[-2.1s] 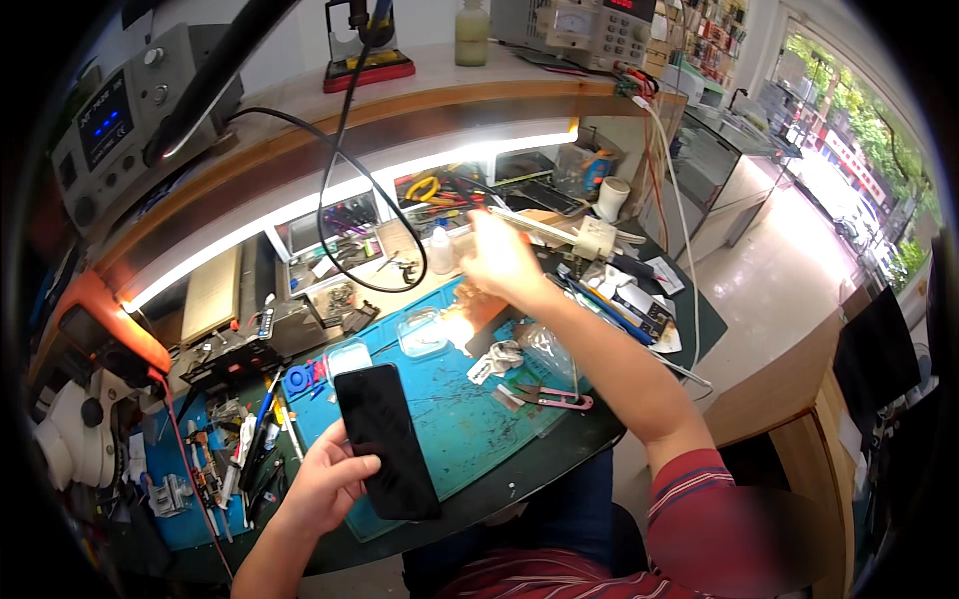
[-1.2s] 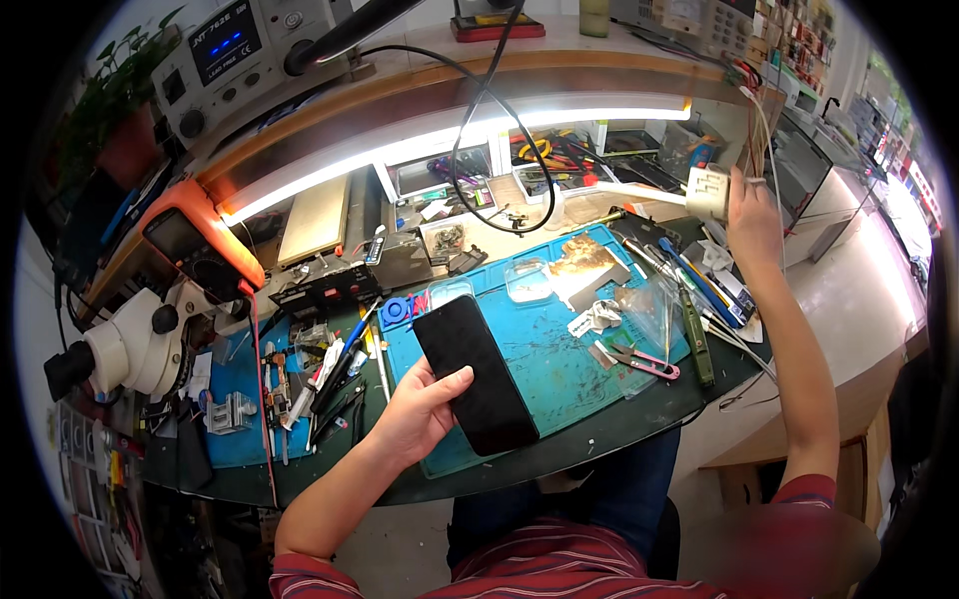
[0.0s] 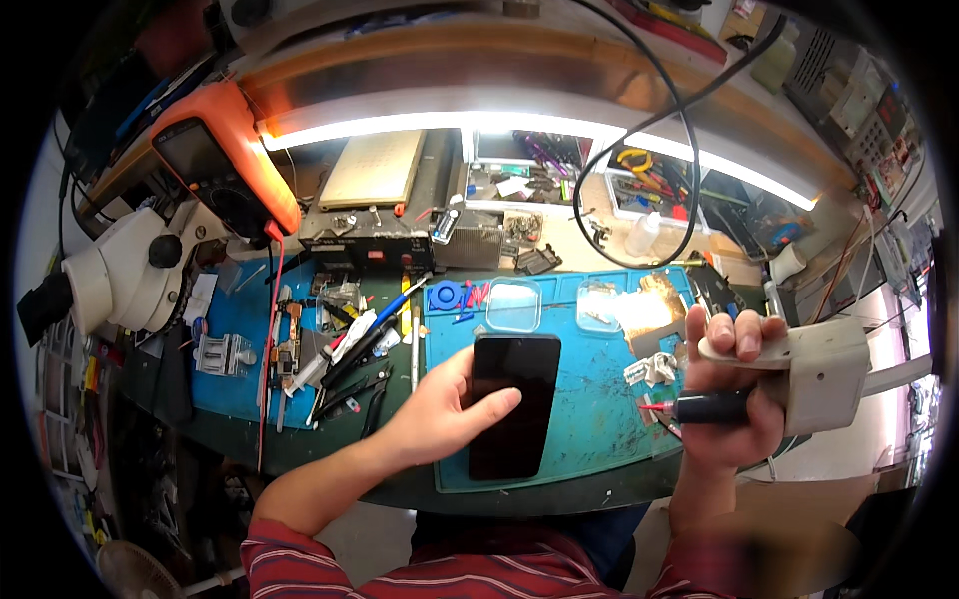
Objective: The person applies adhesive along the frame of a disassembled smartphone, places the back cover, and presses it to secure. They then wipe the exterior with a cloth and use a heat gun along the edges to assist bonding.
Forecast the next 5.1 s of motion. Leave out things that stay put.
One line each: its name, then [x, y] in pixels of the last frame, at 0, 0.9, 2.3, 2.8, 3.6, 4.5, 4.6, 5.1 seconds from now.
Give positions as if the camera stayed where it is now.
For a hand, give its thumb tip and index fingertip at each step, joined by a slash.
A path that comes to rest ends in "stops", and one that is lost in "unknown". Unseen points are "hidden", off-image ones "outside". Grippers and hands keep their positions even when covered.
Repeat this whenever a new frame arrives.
black smartphone: [512, 406] [458, 439] [544, 464] stops
beige glue dispenser gun: [817, 377] [799, 352] [761, 372] [762, 398] [715, 377] [698, 370] stops
left hand: [516, 396]/[517, 348] [466, 443]/[463, 404] [547, 447]/[559, 413] [545, 442]/[556, 409] [537, 443]/[547, 417] stops
right hand: [758, 419]/[771, 313] [729, 374]/[751, 295] [725, 416]/[714, 384] [677, 425]/[711, 394] [657, 424]/[664, 375] [646, 417]/[647, 379] [645, 417]/[646, 379] [653, 414]/[645, 385]

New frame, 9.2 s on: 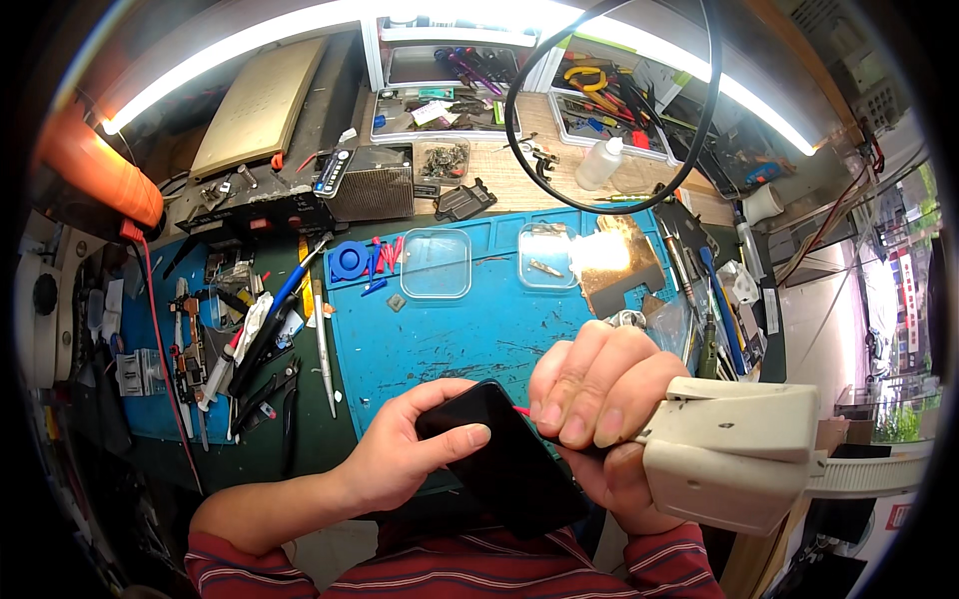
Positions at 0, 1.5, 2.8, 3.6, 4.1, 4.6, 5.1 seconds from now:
beige glue dispenser gun: [724, 451] [723, 449] [730, 450] [728, 463] [729, 469] [729, 473] [730, 478]
right hand: [618, 496]/[614, 436] [623, 496]/[612, 433] [636, 498]/[622, 440] [644, 503]/[624, 452] unknown

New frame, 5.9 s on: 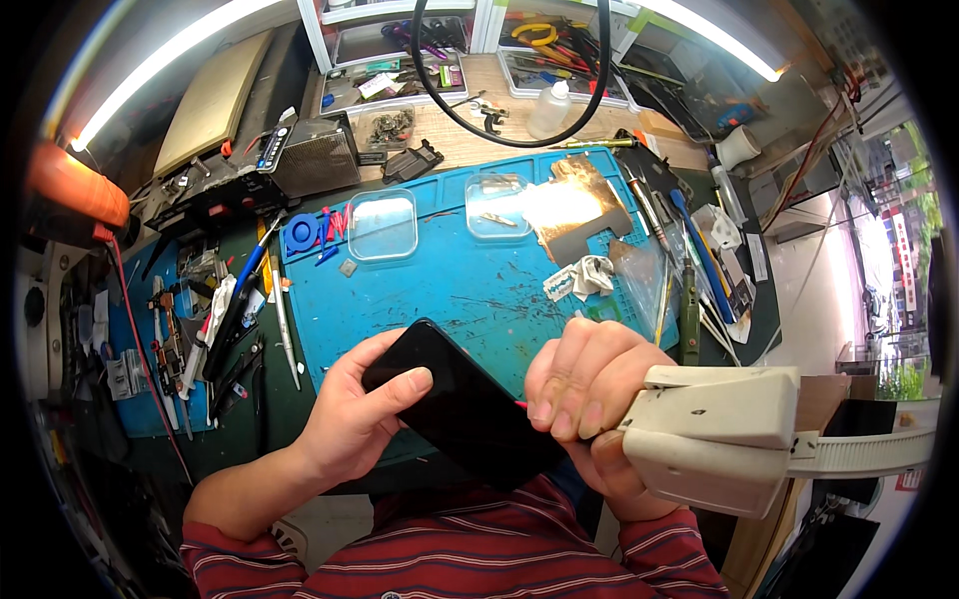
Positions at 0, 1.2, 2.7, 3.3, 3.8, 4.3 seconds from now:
beige glue dispenser gun: [704, 437] [725, 423] [725, 432] [732, 428] [727, 435] hidden
right hand: [603, 464]/[597, 428] [645, 460]/[624, 423] [655, 455]/[638, 433] stops

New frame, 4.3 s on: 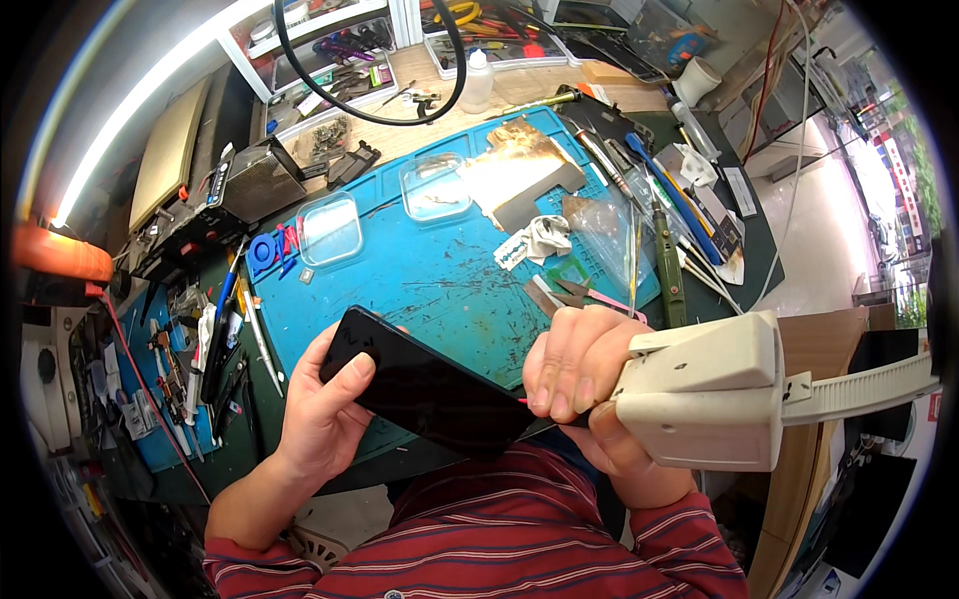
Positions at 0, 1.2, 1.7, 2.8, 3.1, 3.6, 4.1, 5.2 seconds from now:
black smartphone: [424, 383] [424, 382] [425, 380] [397, 394] [384, 393] [408, 435] stops
beige glue dispenser gun: hidden hidden [713, 396] [571, 340] [643, 327] [613, 277] [555, 296] [549, 284]
left hand: [363, 359]/[368, 316] [358, 356]/[366, 317] [354, 352]/[363, 316] [390, 404]/[407, 331] [404, 383]/[419, 348] [430, 424]/[445, 394] stops

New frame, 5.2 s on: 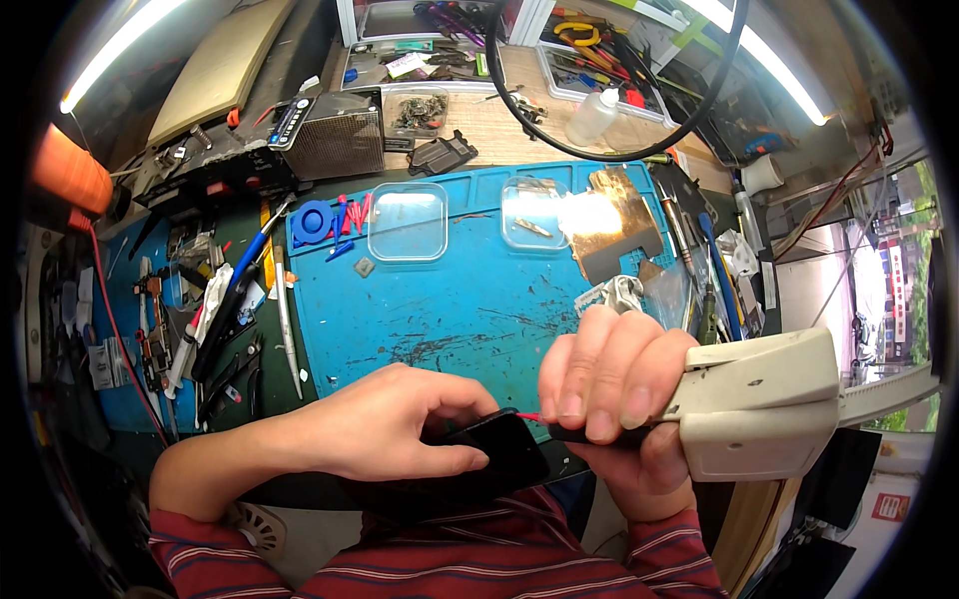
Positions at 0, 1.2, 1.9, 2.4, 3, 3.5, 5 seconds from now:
beige glue dispenser gun: [751, 406] [745, 425] [723, 441] [724, 438] [726, 428] [732, 424] [741, 427]
right hand: [672, 466]/[638, 415] [654, 493]/[620, 435] [610, 484]/[605, 450] [617, 490]/[610, 448] [620, 484]/[609, 440] [623, 461]/[618, 434] [648, 475]/[637, 436]

